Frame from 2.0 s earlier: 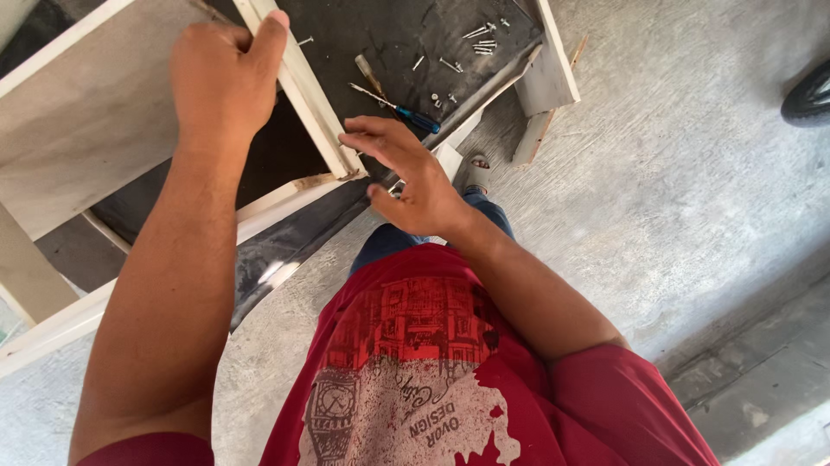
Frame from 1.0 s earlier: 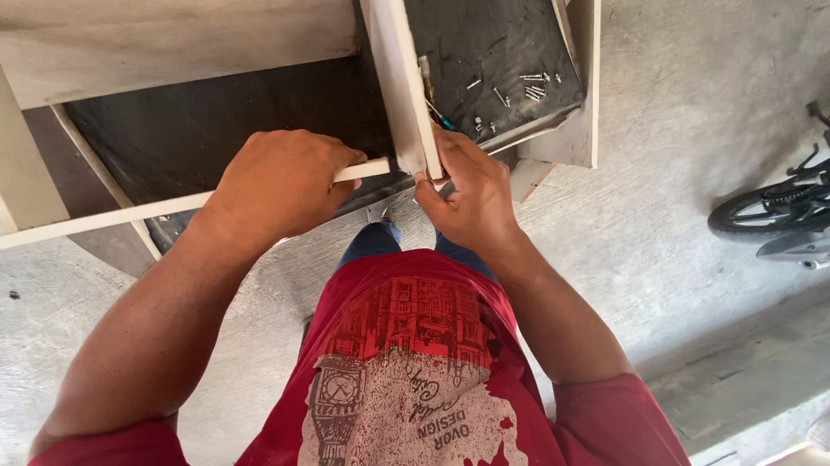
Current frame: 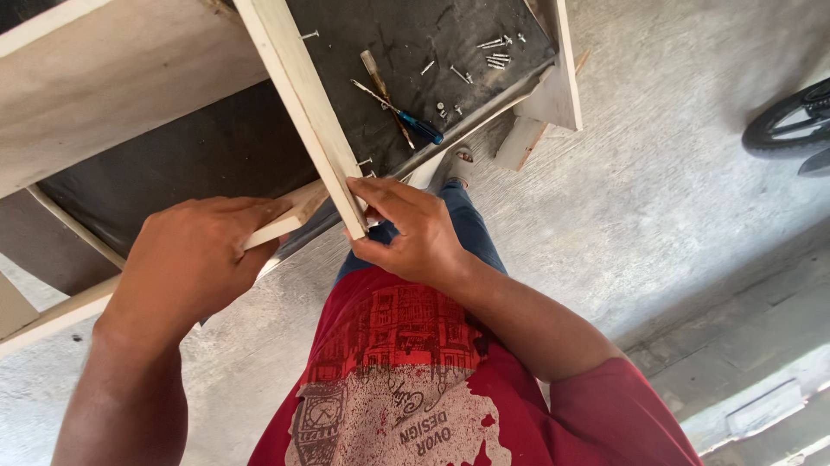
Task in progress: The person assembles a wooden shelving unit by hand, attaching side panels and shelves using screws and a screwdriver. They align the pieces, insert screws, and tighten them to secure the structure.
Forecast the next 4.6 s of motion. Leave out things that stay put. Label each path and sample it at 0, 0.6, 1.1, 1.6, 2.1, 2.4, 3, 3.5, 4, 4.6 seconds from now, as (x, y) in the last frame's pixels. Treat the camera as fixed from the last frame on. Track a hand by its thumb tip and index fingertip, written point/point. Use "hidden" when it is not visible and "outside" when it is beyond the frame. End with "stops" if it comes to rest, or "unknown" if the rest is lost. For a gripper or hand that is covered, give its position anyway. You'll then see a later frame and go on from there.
white wooden side panel: (296, 91) (279, 90) (308, 92) (298, 65) (279, 79) (279, 81) (281, 61) stops
white wooden shelf unit: (130, 168) (93, 173) (37, 227) (29, 221) (28, 213) (33, 216) (23, 218) (2, 228) outside (14, 239)
left hand: (283, 239)/(282, 203) (278, 244)/(295, 202) (296, 247)/(286, 237) (314, 261)/(301, 207) (321, 216)/(274, 151) (318, 232)/(284, 190) (312, 245)/(299, 236) (313, 244)/(296, 233) (315, 249)/(298, 234) (315, 254)/(312, 235)
right hand: (349, 230)/(350, 175) (331, 240)/(331, 191) (340, 245)/(345, 207) (376, 218)/(350, 206) (372, 192)/(366, 196) (364, 201)/(367, 204) (370, 184)/(370, 212) (367, 185)/(369, 203) (369, 195)/(368, 203) (379, 191)/(381, 203)

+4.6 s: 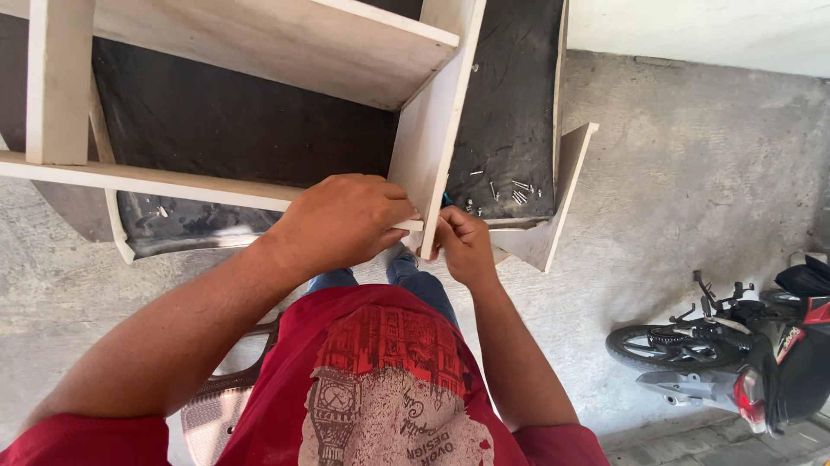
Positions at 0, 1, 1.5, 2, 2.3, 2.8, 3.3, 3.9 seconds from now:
white wooden side panel: (433, 104) (433, 104) (433, 104) (435, 68) (434, 63) stops
white wooden shelf unit: (233, 97) (223, 77) (223, 57) (221, 57) (222, 52) (216, 56) (219, 69) (218, 74)
left hand: (402, 237)/(406, 222) (408, 54)/(426, 35) (403, 49)/(412, 52) (415, 50)/(418, 42) (415, 42)/(424, 37) (406, 46)/(415, 51) (407, 46)/(417, 51) (413, 56)/(423, 57)
right hand: (435, 219)/(428, 228) (485, 89)/(487, 73) (492, 37)/(487, 29) (443, 74)/(465, 8) (448, 71)/(470, 7) (471, 74)/(464, 65) (473, 75)/(470, 74) (476, 70)/(460, 84)

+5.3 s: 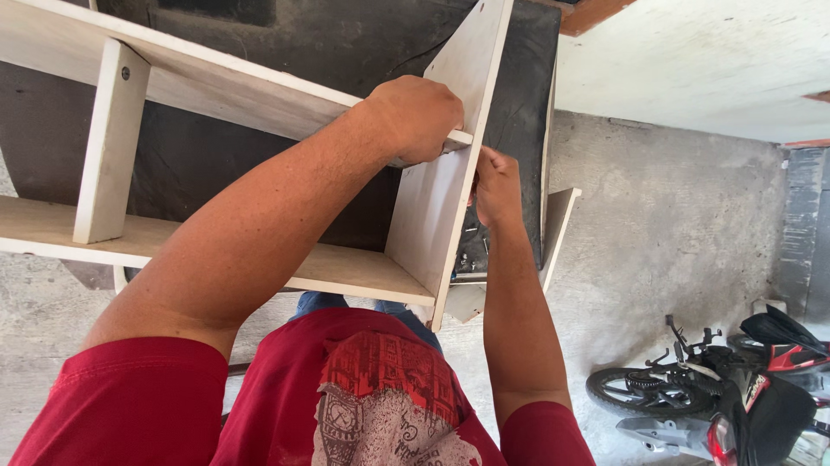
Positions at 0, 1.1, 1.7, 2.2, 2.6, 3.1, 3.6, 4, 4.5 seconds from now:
white wooden shelf unit: (246, 155) (242, 154) (241, 142) (248, 209) stops
brown plastic stool: (236, 388) (236, 388) (236, 388) (236, 388) (236, 388) outside hidden hidden hidden
silver screw: (481, 154) (479, 154) (469, 142) (443, 135) hidden hidden hidden hidden hidden
left hand: (424, 143)/(431, 144) (430, 141)/(435, 144) (439, 144)/(456, 103) (338, 365)/(352, 349) (286, 360)/(281, 342) (276, 393)/(266, 382) (255, 329)/(241, 330) (267, 269)/(256, 267) (282, 279)/(273, 274)
right hand: (476, 146)/(459, 162) (469, 146)/(466, 154) (473, 135)/(454, 156) (457, 233)/(455, 233) (446, 269)/(442, 267) (438, 271)/(441, 267) (450, 266)/(454, 258) (453, 268)/(470, 256) (456, 267)/(466, 254)

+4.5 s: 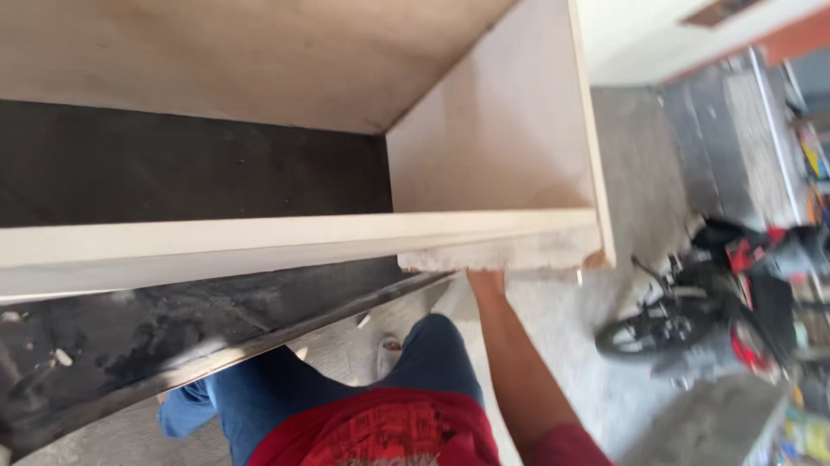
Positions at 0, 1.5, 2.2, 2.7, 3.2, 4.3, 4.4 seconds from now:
blue-handled screwdriver: hidden (472, 287) (486, 275) (500, 269) (496, 268) (491, 260) (490, 258)
left hand: (264, 354)/(248, 355) (417, 312)/(392, 300) (410, 299)/(388, 299) (414, 297)/(389, 300) stops
right hand: (468, 246)/(473, 228) (480, 301)/(478, 284) (503, 285)/(506, 272) (530, 271)/(531, 259) (527, 269)/(525, 258) (525, 258)/(521, 249) (522, 256)/(518, 248)

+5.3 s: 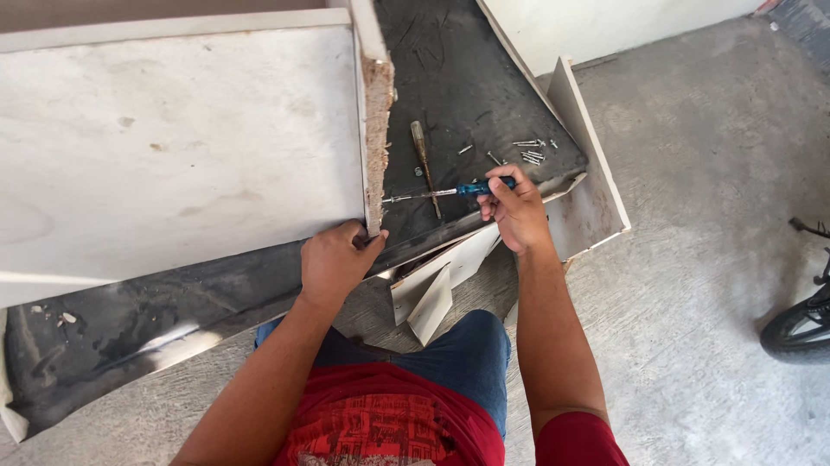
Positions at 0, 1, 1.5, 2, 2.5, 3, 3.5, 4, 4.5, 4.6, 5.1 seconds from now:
blue-handled screwdriver: (456, 190) (451, 189) (449, 188) (444, 178) stops
silver screw: (388, 199) (381, 196) (378, 192) (371, 194) (369, 193) (374, 186) (372, 190) (369, 193) stops
left hand: (385, 235)/(363, 244) (407, 257)/(381, 263) (425, 182)/(434, 175) (417, 183)/(427, 178) (408, 183)/(420, 180) (418, 181)/(426, 175) (411, 183)/(422, 180) (403, 184)/(414, 182) (413, 188)/(419, 182) stops

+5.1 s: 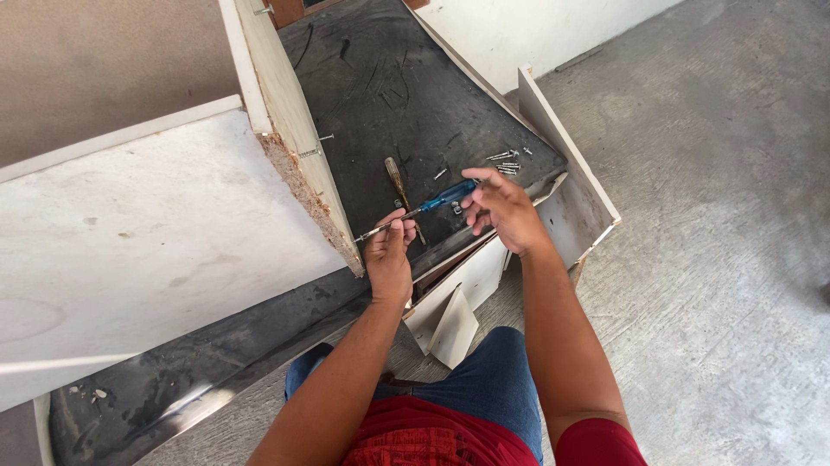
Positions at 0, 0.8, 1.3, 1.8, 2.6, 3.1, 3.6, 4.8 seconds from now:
blue-handled screwdriver: (421, 208) (425, 217) (422, 217) (433, 213) (440, 214) (436, 210) (436, 211) (434, 175)
silver screw: (359, 238) (359, 238) (358, 239) (375, 236) (395, 234) (394, 234) (391, 234) hidden
left hand: (397, 223)/(403, 214) (402, 227)/(404, 216) (397, 228)/(402, 216) (439, 283)/(441, 259) (370, 294)/(348, 256) (383, 307)/(355, 258) (378, 303)/(350, 256) (370, 293)/(361, 263)
right hand: (475, 190)/(474, 196) (468, 180)/(471, 213) (468, 185)/(471, 216) (475, 196)/(464, 192) (471, 183)/(461, 197) (470, 192)/(459, 192) (463, 189)/(456, 192) (434, 149)/(435, 172)

